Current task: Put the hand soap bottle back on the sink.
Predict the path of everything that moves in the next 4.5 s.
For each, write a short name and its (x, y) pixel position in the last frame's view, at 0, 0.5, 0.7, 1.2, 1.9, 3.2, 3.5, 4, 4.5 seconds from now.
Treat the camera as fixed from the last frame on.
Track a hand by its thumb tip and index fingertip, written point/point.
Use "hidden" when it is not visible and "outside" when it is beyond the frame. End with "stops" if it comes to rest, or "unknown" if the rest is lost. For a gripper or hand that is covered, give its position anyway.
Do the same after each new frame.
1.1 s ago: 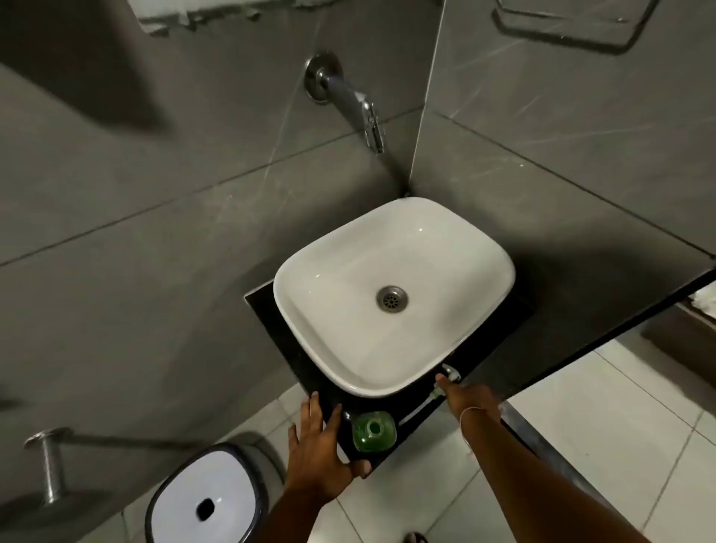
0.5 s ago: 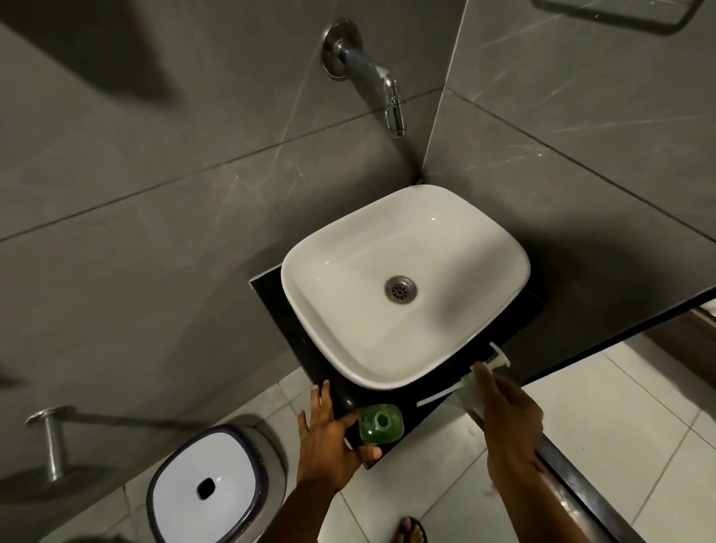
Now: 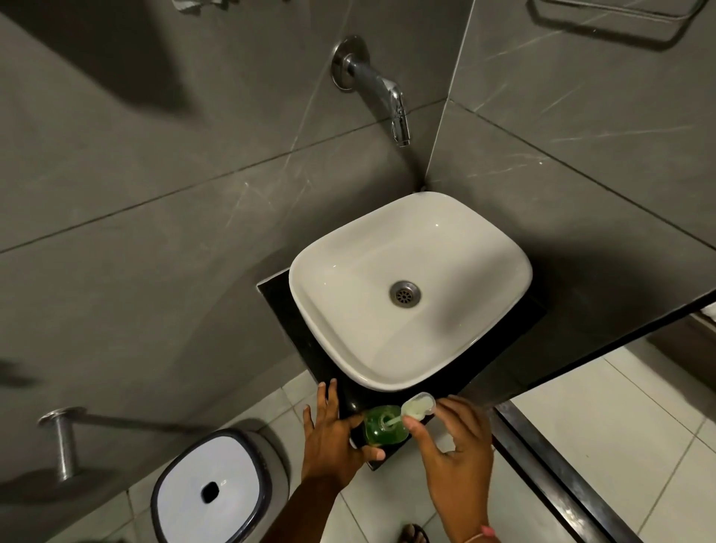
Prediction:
white soap pump with tube: (416, 409) (389, 418) (390, 412) (395, 416) (395, 423) (392, 415) (395, 418) (396, 423) (391, 422)
right hand: (403, 421)/(422, 407) (378, 431)/(398, 424) (373, 426)/(400, 431) (368, 430)/(397, 427) (367, 433)/(392, 408) (368, 431)/(387, 414) (374, 433)/(386, 409) (369, 430)/(388, 415) (370, 432)/(394, 423)

